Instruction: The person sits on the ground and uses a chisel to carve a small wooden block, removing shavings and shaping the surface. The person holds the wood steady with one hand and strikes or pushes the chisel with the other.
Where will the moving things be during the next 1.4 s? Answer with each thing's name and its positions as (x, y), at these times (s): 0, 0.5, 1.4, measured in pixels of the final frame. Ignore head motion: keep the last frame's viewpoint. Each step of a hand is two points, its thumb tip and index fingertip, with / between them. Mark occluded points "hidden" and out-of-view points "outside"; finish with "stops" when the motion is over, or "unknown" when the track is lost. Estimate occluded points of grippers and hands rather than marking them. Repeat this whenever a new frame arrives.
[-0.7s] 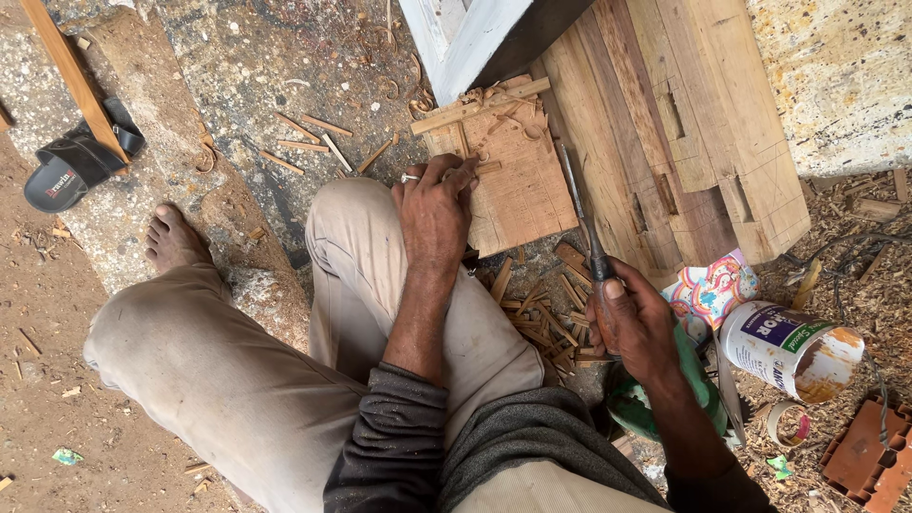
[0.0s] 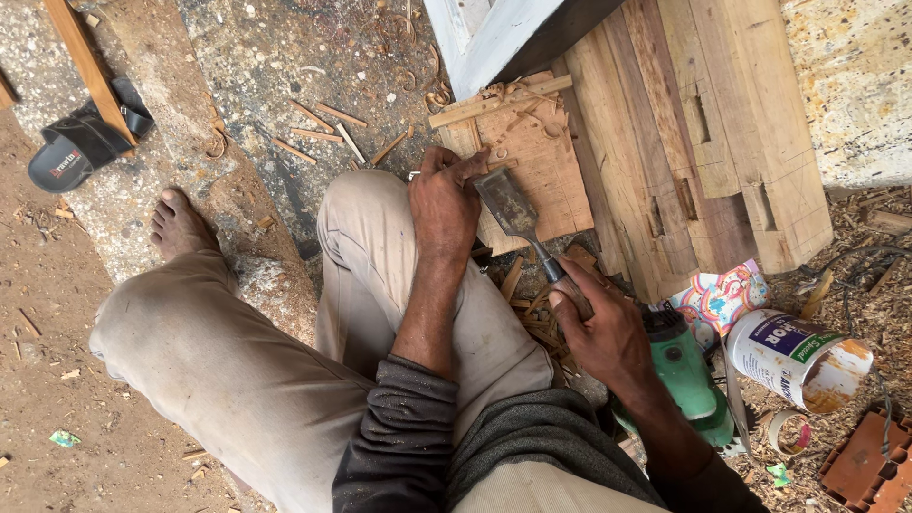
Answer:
wide-bladed chisel: (534, 242) (530, 238) (501, 192)
small thin wooden strip: (496, 167) (496, 165) (476, 133)
right hand: (554, 296)/(565, 257) (550, 293)/(560, 254) (512, 241)/(527, 205)

